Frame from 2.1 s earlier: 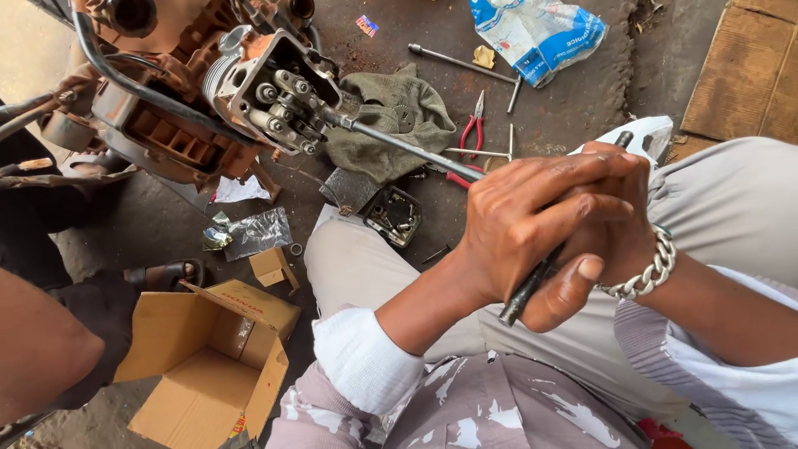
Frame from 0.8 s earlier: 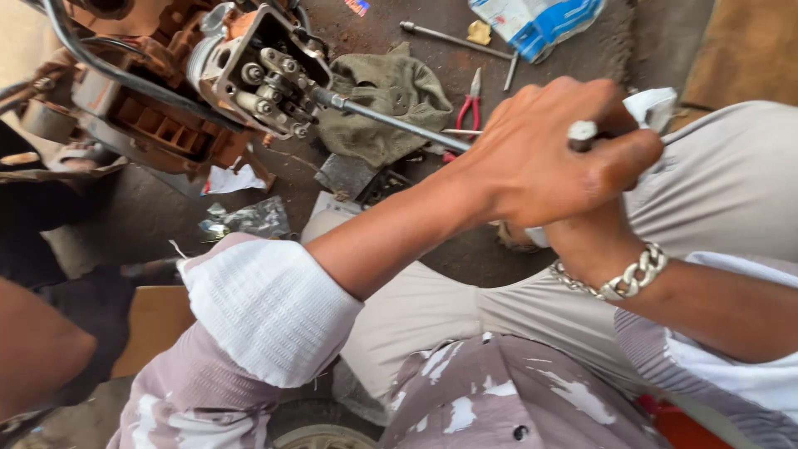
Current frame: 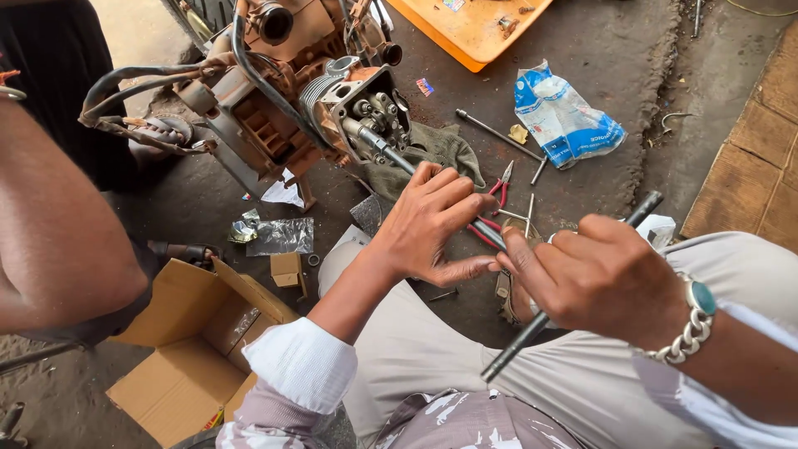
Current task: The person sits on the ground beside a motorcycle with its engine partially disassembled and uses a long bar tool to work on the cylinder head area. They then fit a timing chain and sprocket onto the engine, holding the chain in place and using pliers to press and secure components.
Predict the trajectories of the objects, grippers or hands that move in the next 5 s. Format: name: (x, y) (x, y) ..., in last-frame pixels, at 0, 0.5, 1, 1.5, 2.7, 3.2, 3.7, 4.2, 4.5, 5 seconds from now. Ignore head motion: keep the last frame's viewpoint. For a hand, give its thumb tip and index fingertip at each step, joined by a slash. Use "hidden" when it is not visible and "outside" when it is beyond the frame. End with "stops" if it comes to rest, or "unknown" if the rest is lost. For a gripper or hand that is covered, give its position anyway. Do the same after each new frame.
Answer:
black-handled T socket wrench: (459, 215) (468, 203) (475, 190) (492, 187) (547, 166) stops
silver T socket wrench: (511, 215) (511, 215) (511, 215) (511, 215) (494, 201) (493, 206) (544, 189) (496, 120) (476, 129) (485, 110)
left hand: (496, 268)/(490, 204) (590, 327)/(629, 246) (587, 283)/(623, 237) (624, 269)/(638, 240) (503, 245)/(495, 239) (491, 250)/(482, 245) (503, 222)/(497, 218) (454, 103)/(452, 86) (423, 101)/(423, 88) (466, 118)/(487, 106)
right hand: (512, 260)/(516, 228) (539, 264)/(553, 259) (531, 267)/(551, 256) (538, 258)/(556, 253) (521, 232)/(508, 208) (518, 224)/(519, 218) (608, 231)/(592, 225) (568, 182)/(549, 139) (542, 172)/(519, 120) (546, 123)/(530, 103)

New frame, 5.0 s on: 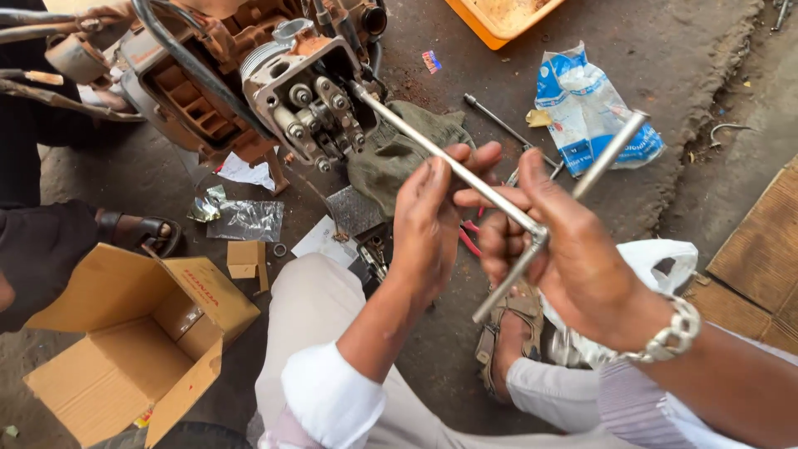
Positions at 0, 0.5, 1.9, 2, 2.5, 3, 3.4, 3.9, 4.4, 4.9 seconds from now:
silver T socket wrench: (446, 160) (441, 168) (471, 164) (465, 172) (497, 186) (507, 179) (493, 180) (472, 190) stops
left hand: (428, 162)/(465, 144) (437, 155)/(461, 157) (393, 120)/(411, 106) (396, 125)/(412, 107) (456, 222)/(411, 174) (550, 307)/(593, 240) (605, 270)/(613, 247) (611, 295)/(615, 280) (564, 346)/(583, 258) (577, 338)/(597, 272)
right hand: (511, 206)/(508, 160) (514, 268)/(533, 220) (539, 194)/(515, 161) (526, 205)/(511, 184) (518, 232)/(504, 196) (495, 261)/(517, 268) (475, 263)/(509, 262) (475, 278)/(499, 261) (513, 286)/(524, 281) (523, 277)/(537, 273)

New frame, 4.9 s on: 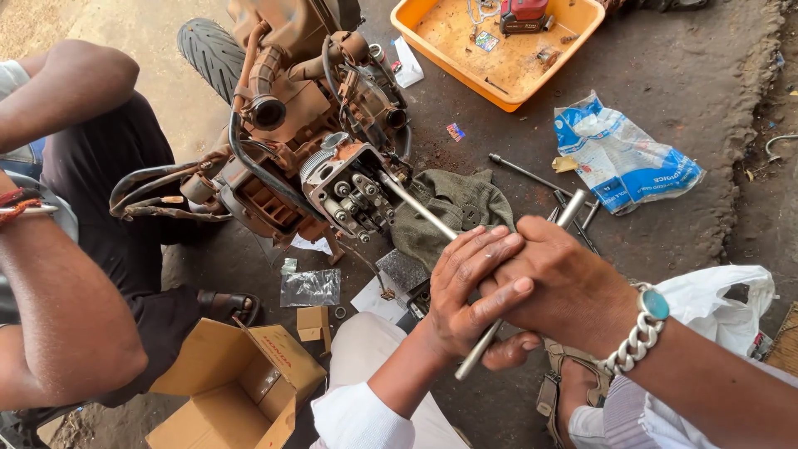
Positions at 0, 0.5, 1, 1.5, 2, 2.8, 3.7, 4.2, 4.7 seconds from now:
silver T socket wrench: (443, 227) (446, 215) (447, 228) (445, 229) (444, 228) (595, 261) (500, 198) stops
left hand: (536, 334)/(529, 278) (556, 319)/(552, 231) (504, 305)/(539, 253) (509, 297)/(543, 256) (516, 285)/(551, 255) (384, 281)/(340, 238) (396, 203)/(354, 176) unknown
right hand: (496, 292)/(506, 288) (518, 276)/(524, 267) (489, 291)/(499, 285) (482, 292)/(506, 288) (477, 296)/(499, 287) (637, 258)/(637, 251) (510, 159)/(498, 150) (485, 117)/(482, 111) (460, 159)/(450, 149)

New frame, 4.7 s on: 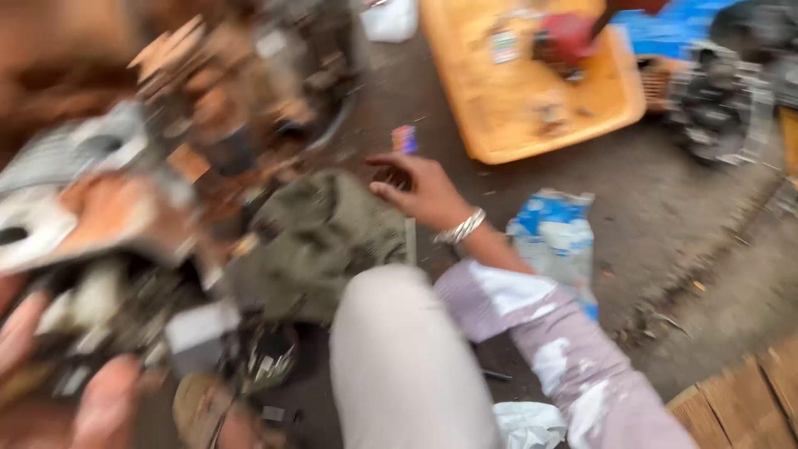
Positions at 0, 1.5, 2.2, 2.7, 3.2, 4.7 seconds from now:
olive green rag: (322, 239) (390, 164) (373, 208) (397, 141) (390, 158) (388, 190)
right hand: (379, 191)/(376, 164) (442, 119)/(440, 101) (383, 173)/(375, 174) (427, 152)/(419, 138) (440, 169)/(403, 162) (450, 242)/(462, 236)

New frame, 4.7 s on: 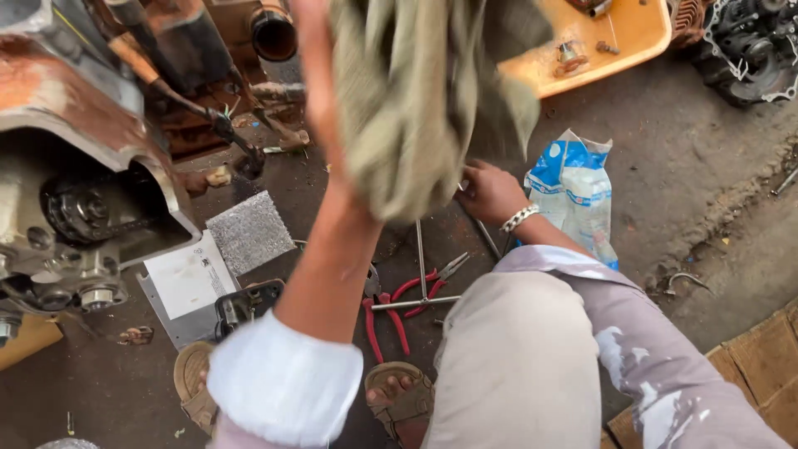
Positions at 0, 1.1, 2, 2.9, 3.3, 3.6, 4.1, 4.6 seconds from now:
olive green rag: (424, 94) (393, 139) (388, 133) (391, 135) (404, 130) (391, 138) (392, 119) (402, 104)
toothed metal cam sprocket: (463, 185) (392, 168) (371, 175) (362, 165) (373, 171) (370, 157) (367, 161) hidden
left hand: (323, 70)/(358, 33) (375, 202)/(380, 178) (358, 197)/(353, 160) (331, 179)/(363, 167) (346, 167)/(356, 162) (333, 184)/(349, 166) (355, 155)/(359, 160) (339, 144)/(351, 154)
right hand: (455, 194)/(467, 190) (387, 184)/(394, 162) (369, 216)/(351, 154) (363, 184)/(354, 141) (379, 183)/(362, 156) (359, 164)/(362, 139) (364, 168)/(376, 145) (347, 161)/(360, 145)

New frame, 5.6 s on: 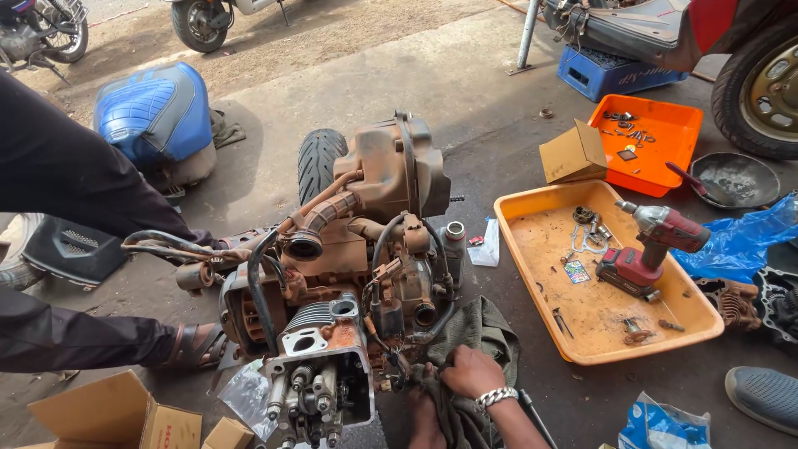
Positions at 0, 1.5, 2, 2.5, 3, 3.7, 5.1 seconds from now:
olive green rag: (474, 355) (454, 344) stops
toothed metal cam sprocket: hidden (384, 442) (384, 440) (405, 444) (414, 441) (381, 391) (356, 367)
dark timing chain: (376, 393) (376, 393) (344, 365) (343, 360) (353, 368) (336, 360) (338, 364)
left hand: (425, 366)/(439, 370) outside/(330, 424) (320, 400)/(320, 379) (328, 359)/(319, 352) (318, 374)/(327, 352) (314, 392)/(341, 379) (309, 406)/(340, 384)
right hand: (449, 369)/(453, 361) (345, 448)/(352, 360) (344, 435)/(347, 385) outside/(333, 377) outside/(337, 377) (374, 399)/(353, 364) (376, 384)/(360, 359)

